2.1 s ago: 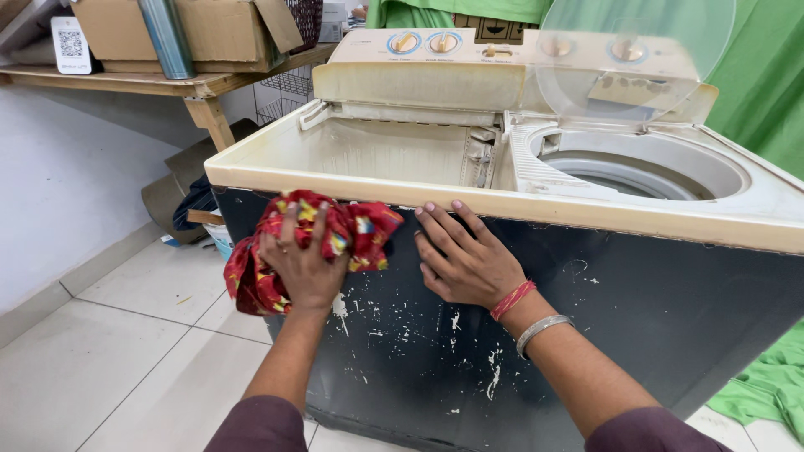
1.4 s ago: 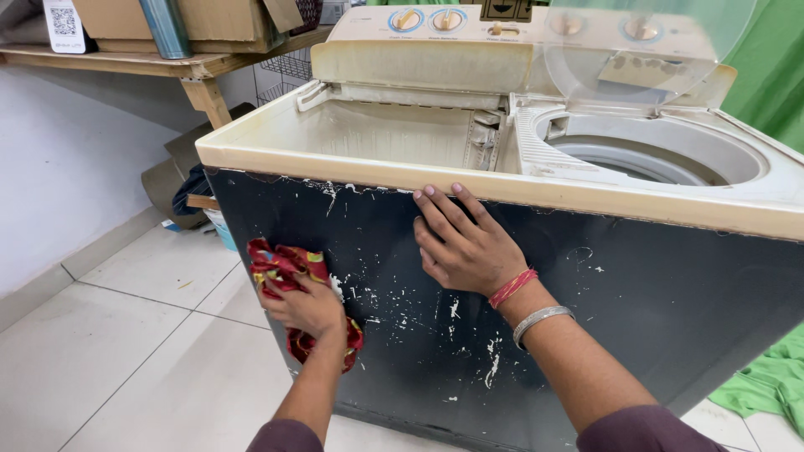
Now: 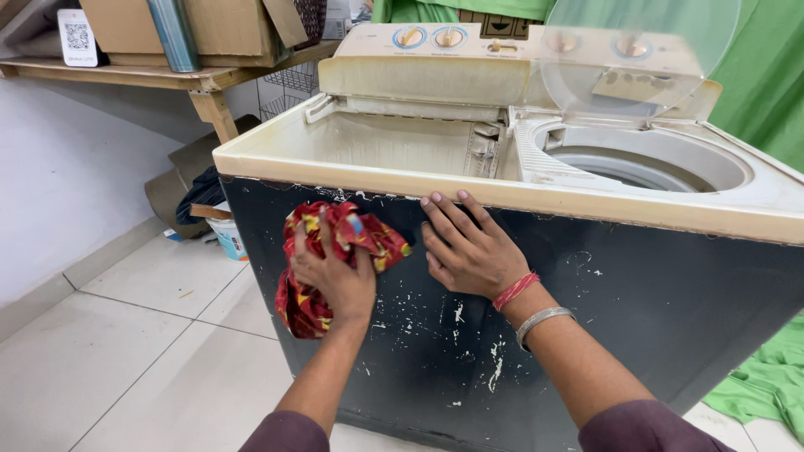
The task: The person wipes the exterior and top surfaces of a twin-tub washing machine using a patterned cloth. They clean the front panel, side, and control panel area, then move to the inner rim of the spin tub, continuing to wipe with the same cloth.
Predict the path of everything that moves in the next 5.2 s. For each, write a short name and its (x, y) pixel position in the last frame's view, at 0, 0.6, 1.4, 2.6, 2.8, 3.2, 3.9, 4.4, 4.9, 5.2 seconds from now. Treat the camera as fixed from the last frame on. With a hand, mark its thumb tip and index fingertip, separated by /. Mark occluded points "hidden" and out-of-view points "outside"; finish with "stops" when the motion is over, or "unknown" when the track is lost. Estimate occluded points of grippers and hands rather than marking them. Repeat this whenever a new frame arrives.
red patterned cloth: (333, 257) (258, 231) (339, 250) (333, 320) (337, 324) (331, 247) (345, 281) (321, 349) (379, 256) (353, 281)
left hand: (359, 243)/(321, 215) (279, 217)/(238, 190) (404, 255)/(390, 218) (355, 309)/(324, 285) (365, 308)/(317, 288) (363, 224)/(321, 200) (364, 263)/(319, 249) (321, 317)/(284, 338) (422, 259)/(403, 212) (404, 277)/(384, 240)
right hand: (431, 252)/(427, 224) (429, 249)/(420, 207) (428, 251)/(426, 214) (424, 246)/(422, 214) (422, 249)/(419, 214) (414, 262)/(414, 218) (412, 270)/(412, 228) (414, 270)/(413, 227) (462, 294)/(458, 268) (464, 297)/(459, 266)

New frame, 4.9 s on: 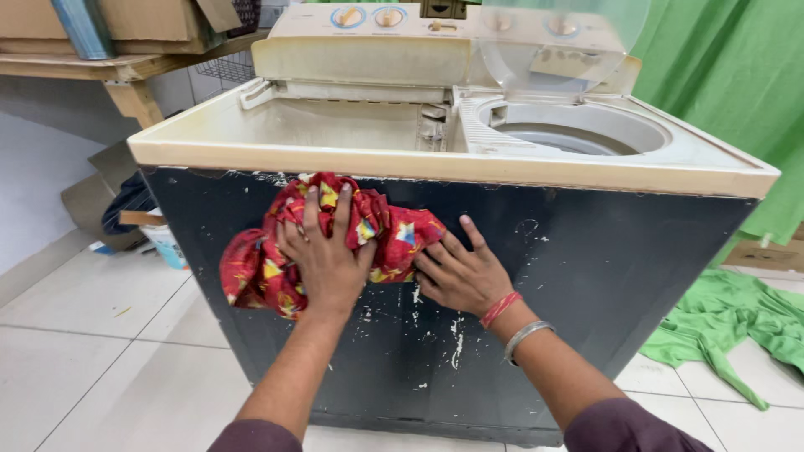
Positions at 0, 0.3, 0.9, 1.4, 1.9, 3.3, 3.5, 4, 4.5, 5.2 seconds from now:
red patterned cloth: (324, 242) (299, 272) (334, 295) (356, 220) (411, 272) (340, 260) (357, 304) (292, 234) (374, 298) (345, 329)
left hand: (371, 242)/(345, 193) (354, 263)/(329, 226) (323, 278)/(289, 275) (319, 181)/(291, 135) (345, 190)/(324, 136) (344, 298)/(326, 250) (340, 326)/(334, 293) (268, 258)/(233, 241) (337, 318)/(329, 287) (325, 355)/(313, 326)
right hand: (413, 274)/(407, 247) (416, 276)/(408, 245) (392, 332)/(385, 285) (350, 269)/(322, 228) (412, 289)/(399, 265) (339, 303)/(315, 260) (356, 340)/(330, 327) (324, 265)/(281, 248) (407, 324)/(375, 313) (377, 347)/(351, 333)

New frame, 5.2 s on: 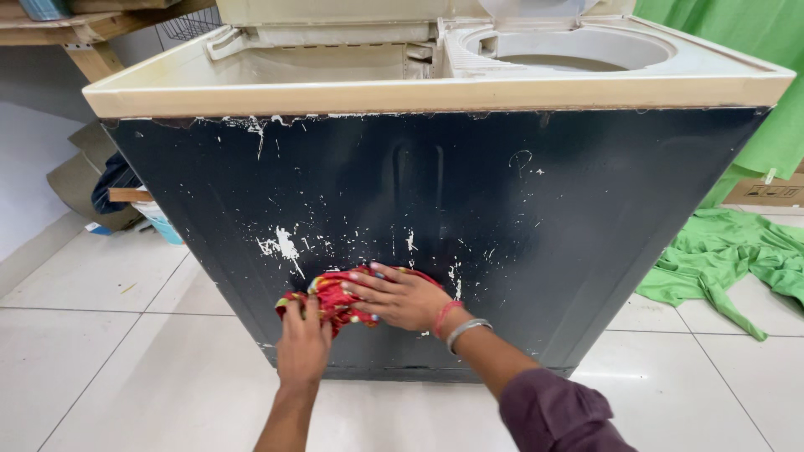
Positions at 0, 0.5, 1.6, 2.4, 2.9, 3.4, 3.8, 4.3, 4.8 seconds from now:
red patterned cloth: (345, 295) (471, 128) (335, 192) (525, 136) (476, 134) (402, 144) (541, 134) (664, 124) (493, 126)
left hand: (328, 321)/(313, 294) (473, 151)/(466, 92) (329, 206)/(303, 165) (547, 160)/(547, 98) (471, 145)/(460, 97) (402, 148)/(386, 98) (536, 143)/(531, 91) (691, 117)/(676, 80) (494, 90)/(476, 102)
right hand: (378, 310)/(351, 298) (486, 164)/(491, 129) (361, 219)/(335, 186) (576, 166)/(572, 126) (502, 142)/(504, 95) (427, 148)/(411, 91) (569, 142)/(565, 94) (709, 105)/(677, 70) (524, 95)/(506, 81)

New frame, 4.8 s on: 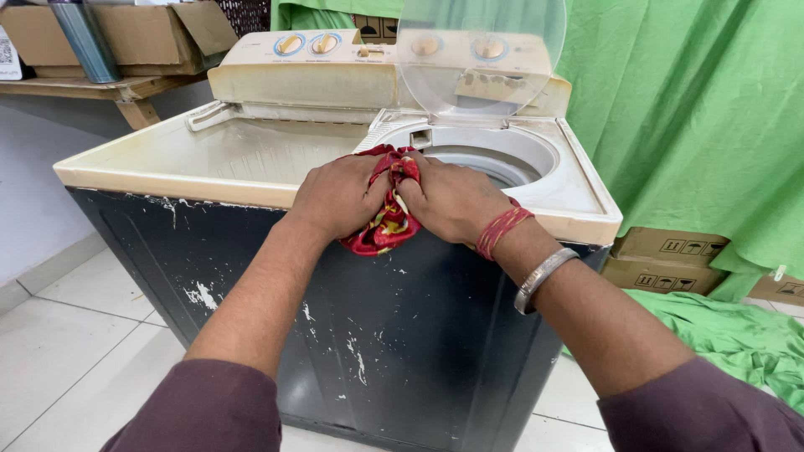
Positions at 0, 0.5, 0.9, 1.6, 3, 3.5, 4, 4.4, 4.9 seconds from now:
red patterned cloth: (389, 203) (357, 175) (367, 177) (558, 187) (397, 216) (422, 314) (456, 265) (329, 247) (419, 286)
left hand: (386, 173)/(384, 178) (353, 143)/(357, 141) (355, 160)/(360, 152) (566, 181)/(552, 156) (374, 225)/(352, 200) (404, 337)/(392, 307) (443, 285)/(458, 253) (323, 269)/(319, 233) (380, 321)/(380, 284)
right hand: (407, 182)/(410, 162) (371, 147)/(379, 141) (373, 170)/(378, 162) (577, 179)/(562, 163) (404, 218)/(381, 177) (453, 342)/(409, 321) (476, 298)/(467, 255) (357, 276)/(327, 239) (435, 309)/(411, 296)

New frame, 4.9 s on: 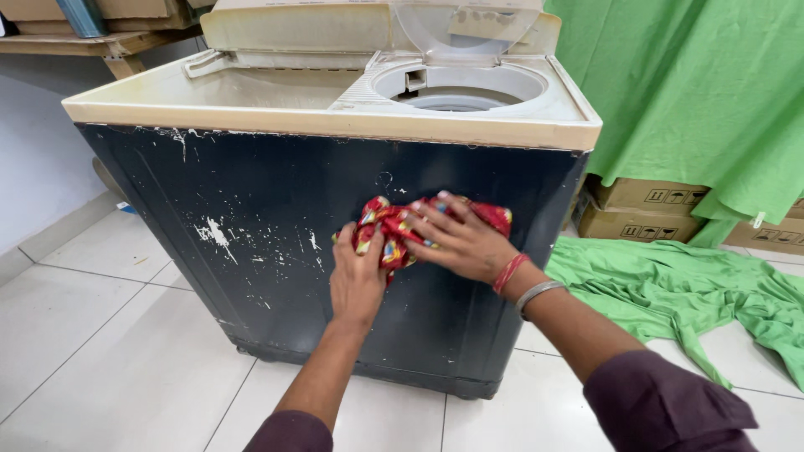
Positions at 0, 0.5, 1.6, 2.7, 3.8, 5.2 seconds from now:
red patterned cloth: (415, 231) (494, 233) (381, 240) (447, 182) (316, 217) (399, 282)
left hand: (379, 268)/(378, 232) (488, 263)/(513, 232) (356, 264)/(357, 224) (420, 202)/(414, 161) (291, 227)/(279, 199) (370, 301)/(358, 274)
right hand: (430, 249)/(407, 239) (519, 269)/(521, 245) (399, 266)/(379, 242) (473, 205)/(438, 182) (329, 248)/(299, 203) (400, 298)/(381, 282)

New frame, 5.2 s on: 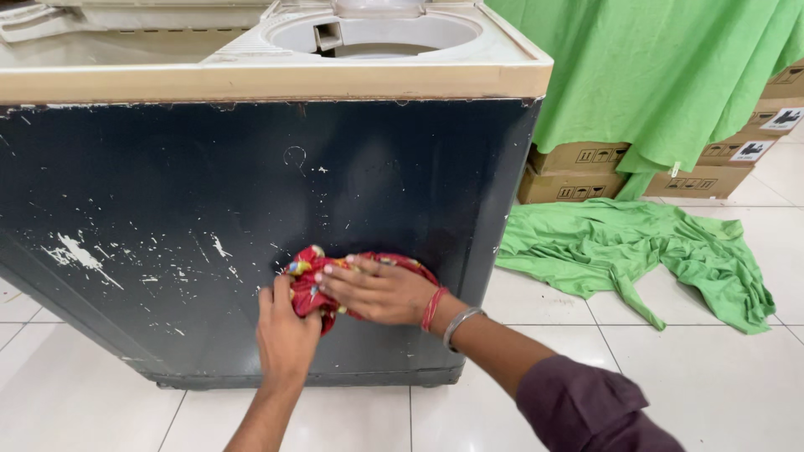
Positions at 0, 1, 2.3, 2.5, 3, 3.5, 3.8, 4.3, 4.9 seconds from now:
red patterned cloth: (342, 282) (409, 287) (347, 98) (239, 103) (411, 57) (419, 79) (430, 80) (394, 55) outside
left hand: (311, 310)/(292, 281) (392, 305)/(379, 282) (336, 99)/(326, 58) (230, 103)/(215, 106) (395, 49)/(379, 73) (391, 87)/(382, 78) (409, 94)/(394, 87) (371, 54)/(357, 70) outside
right hand: (345, 301)/(319, 286) (439, 302)/(413, 285) (360, 99)/(370, 68) (231, 86)/(273, 78) (422, 20)/(398, 7) (432, 39)/(419, 36) (443, 35)/(440, 40) outside/(398, 13) outside

